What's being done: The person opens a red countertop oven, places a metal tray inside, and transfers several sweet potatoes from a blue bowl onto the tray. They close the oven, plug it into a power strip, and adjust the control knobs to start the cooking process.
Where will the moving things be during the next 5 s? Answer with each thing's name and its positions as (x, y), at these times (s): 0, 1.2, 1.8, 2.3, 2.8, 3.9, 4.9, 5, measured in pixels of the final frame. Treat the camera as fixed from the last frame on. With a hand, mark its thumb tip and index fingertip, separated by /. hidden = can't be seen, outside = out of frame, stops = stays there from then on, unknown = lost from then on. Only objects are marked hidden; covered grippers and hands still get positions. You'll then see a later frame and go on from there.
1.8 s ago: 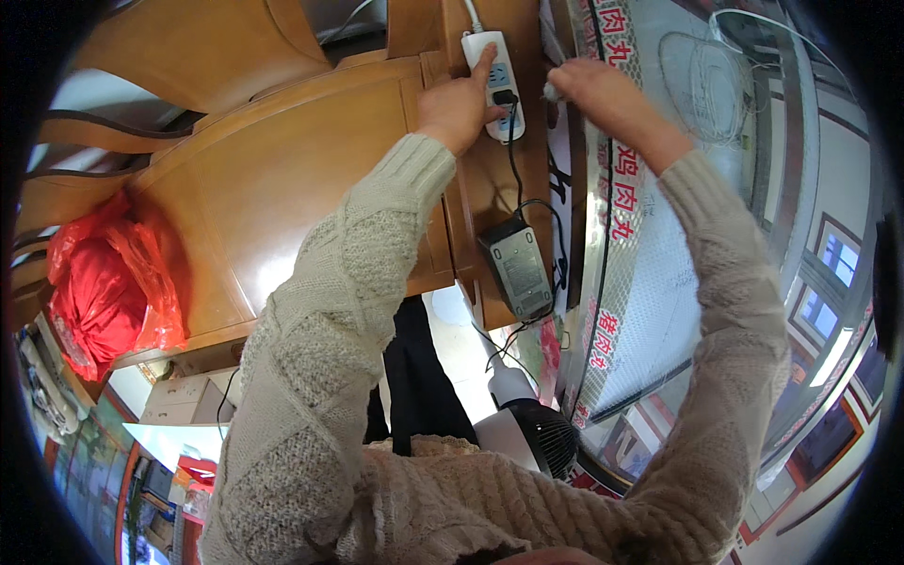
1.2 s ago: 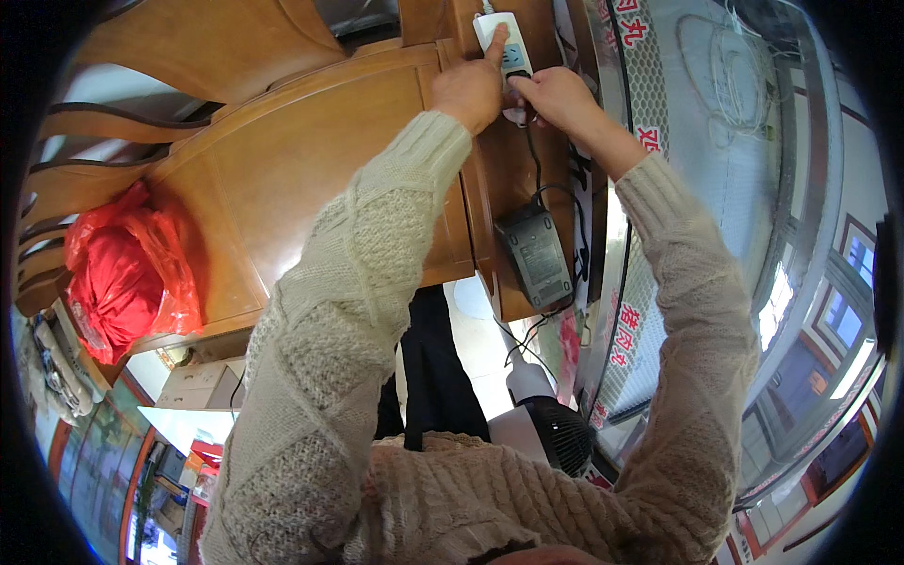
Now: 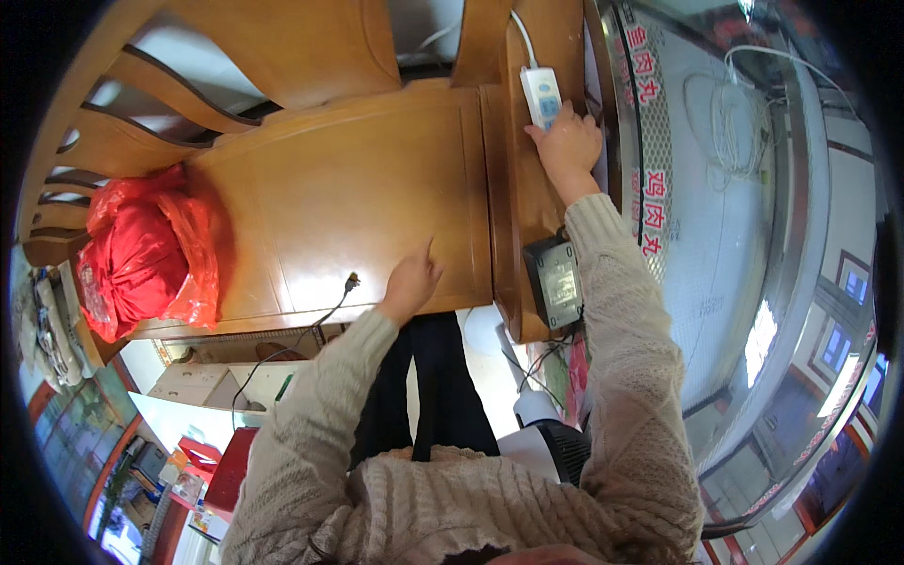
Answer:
white power strip: (545, 107) (578, 25) (495, 5) (436, 0) (459, 126) (382, 260) (323, 241) (323, 242)
black oven plug: (352, 281) hidden hidden hidden hidden (359, 279) (307, 251) (307, 251)
left hand: (441, 266)/(430, 235) (406, 174)/(399, 156) outside (403, 5)/(412, 1) (411, 101)/(426, 99) (358, 283)/(347, 276) (309, 254)/(295, 255) (310, 255)/(296, 257)
right hand: (530, 131)/(562, 111) (572, 13)/(569, 25) outside (542, 1)/outside (479, 79)/(473, 73) (399, 266)/(400, 260) (338, 248)/(330, 228) (337, 249)/(329, 229)

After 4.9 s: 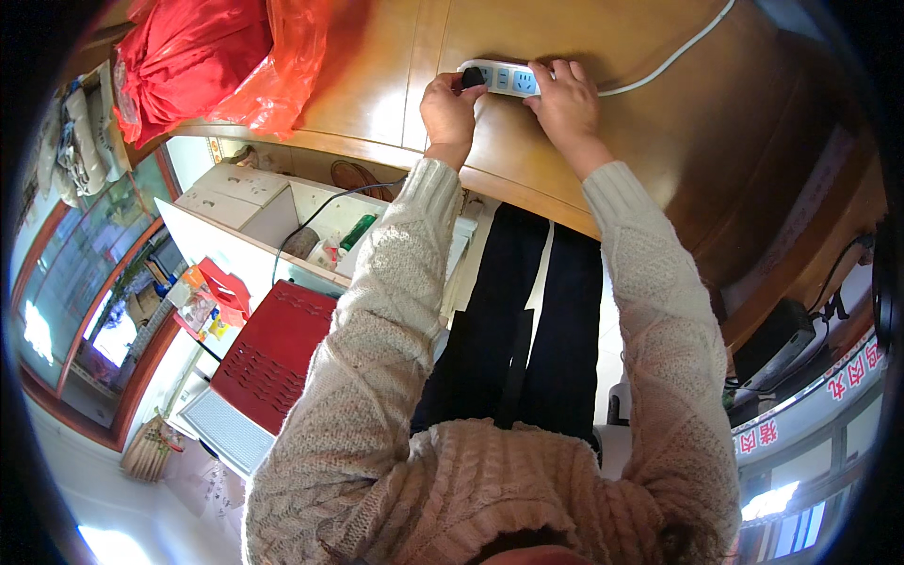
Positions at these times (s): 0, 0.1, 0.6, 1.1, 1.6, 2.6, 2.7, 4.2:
black oven plug: (472, 79) (475, 78) (489, 72) (489, 70) (483, 65) hidden hidden hidden
left hand: (483, 86)/(459, 78) (484, 88)/(459, 82) (485, 87)/(463, 81) (476, 82)/(442, 77) (484, 81)/(453, 78) (513, 348)/(503, 349) (509, 352)/(500, 352) (505, 369)/(517, 361)
right hand: (532, 99)/(534, 68) (531, 100)/(532, 68) (531, 98)/(530, 72) (531, 98)/(529, 75) (534, 102)/(534, 73) (541, 311)/(545, 305) (530, 314)/(534, 306) (501, 388)/(503, 373)

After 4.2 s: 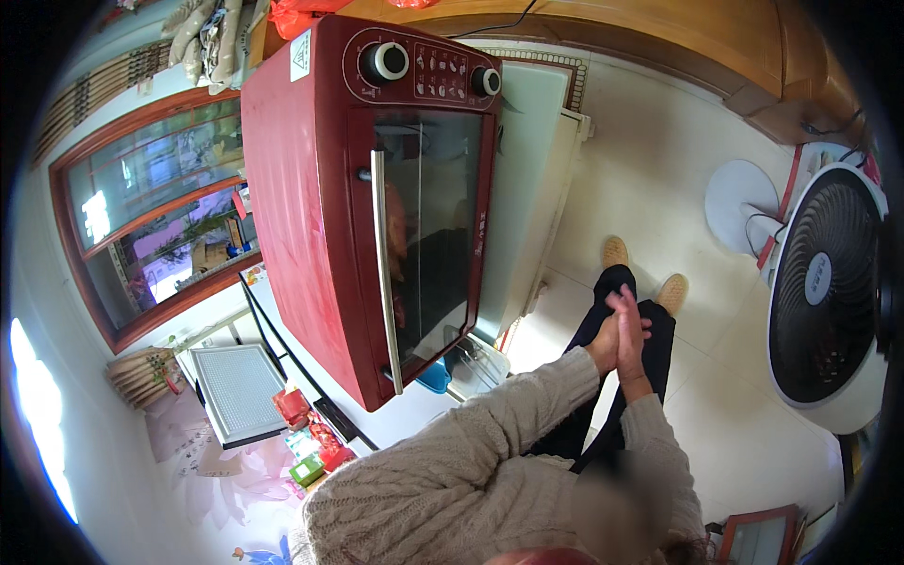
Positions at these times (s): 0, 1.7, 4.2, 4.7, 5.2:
left hand: (625, 302)/(637, 308) (611, 338)/(603, 339) (479, 348)/(463, 344) unknown
right hand: (625, 310)/(626, 290) (412, 99)/(423, 73) unknown

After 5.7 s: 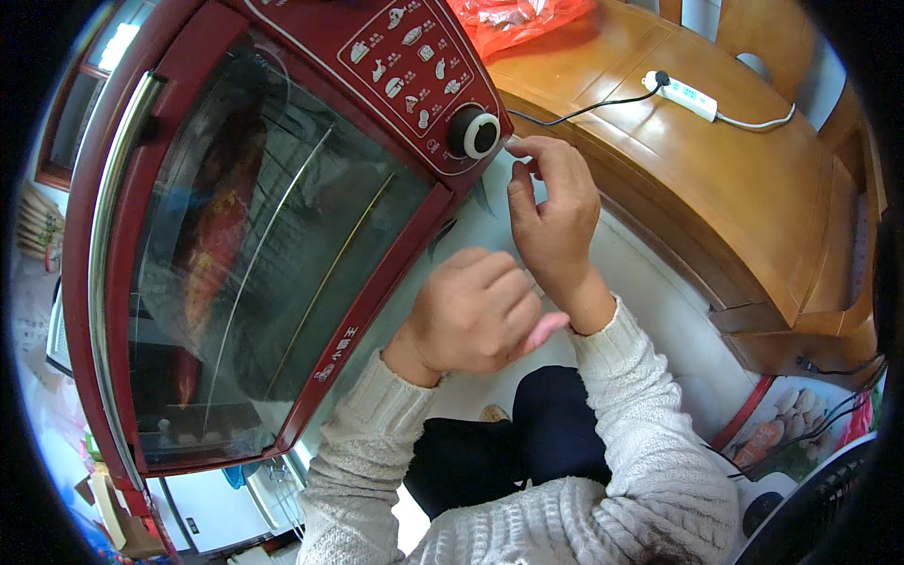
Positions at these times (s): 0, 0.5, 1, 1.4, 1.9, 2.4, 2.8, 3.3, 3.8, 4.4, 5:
red countertop oven: (268, 233) (268, 233) (268, 233) (262, 217) stops
left hand: (549, 317)/(512, 317) (504, 248)/(476, 278) (486, 236)/(460, 271) (468, 224)/(445, 261) (451, 203)/(443, 253) (476, 211)/(454, 246) (495, 226)/(469, 259) (485, 219)/(469, 251) (487, 220)/(465, 255) (480, 221)/(465, 254) (489, 220)/(472, 254)
right hand: (516, 167)/(517, 146) (528, 172)/(522, 160) (470, 176)/(519, 94) (449, 174)/(491, 105) (447, 174)/(491, 115) (452, 171)/(500, 120) (459, 170)/(494, 118) (464, 170)/(498, 120) (465, 172)/(496, 116) (467, 174)/(498, 123) (468, 173)/(500, 111)

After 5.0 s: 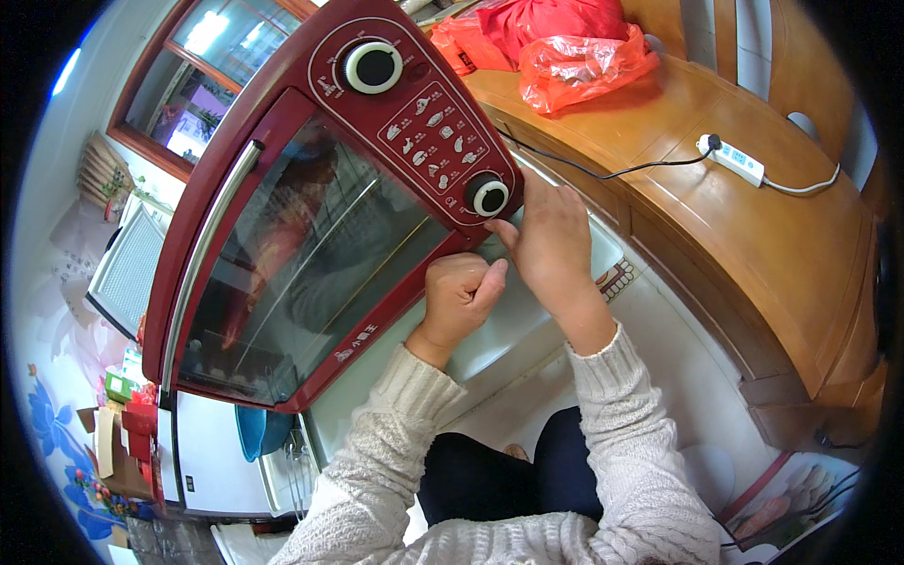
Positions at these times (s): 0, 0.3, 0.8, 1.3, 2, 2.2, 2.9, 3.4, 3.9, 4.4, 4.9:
oven temperature knob: (371, 66) (371, 66) (371, 66) (371, 66) (371, 66) (371, 66) (382, 64) (387, 65) (393, 66) (397, 67) (389, 52)
right hand: (497, 223)/(527, 171) (498, 224)/(523, 171) (503, 222)/(524, 174) (505, 221)/(526, 172) (510, 219)/(528, 167) (523, 205)/(536, 163) (374, 99)/(422, 63) (362, 94)/(418, 65) (379, 95)/(404, 48) (392, 90)/(393, 35) (575, 193)/(574, 182)

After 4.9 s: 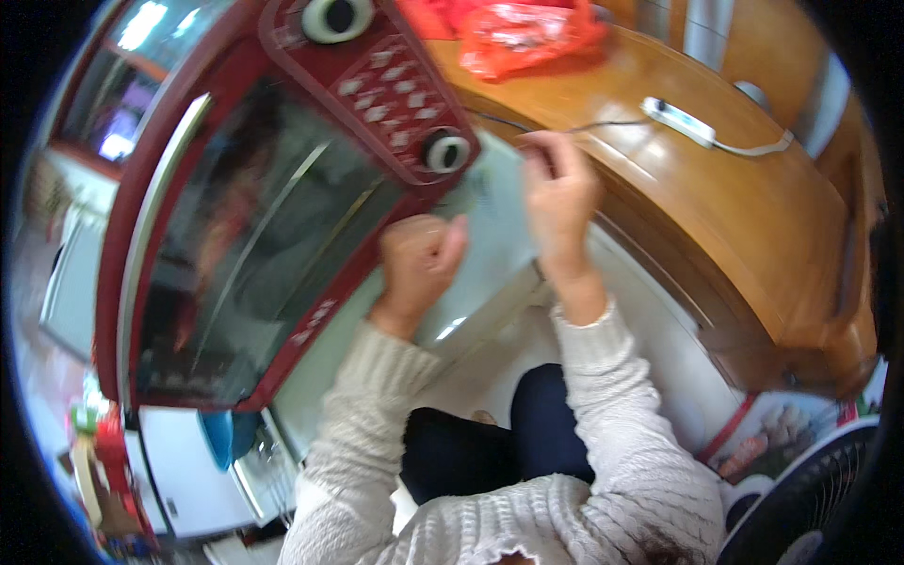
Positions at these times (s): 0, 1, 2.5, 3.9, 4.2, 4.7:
right hand: (530, 151)/(529, 141) (503, 183)/(502, 176) (438, 176)/(461, 140) (430, 174)/(456, 142) (429, 175)/(455, 153) (424, 174)/(458, 158)

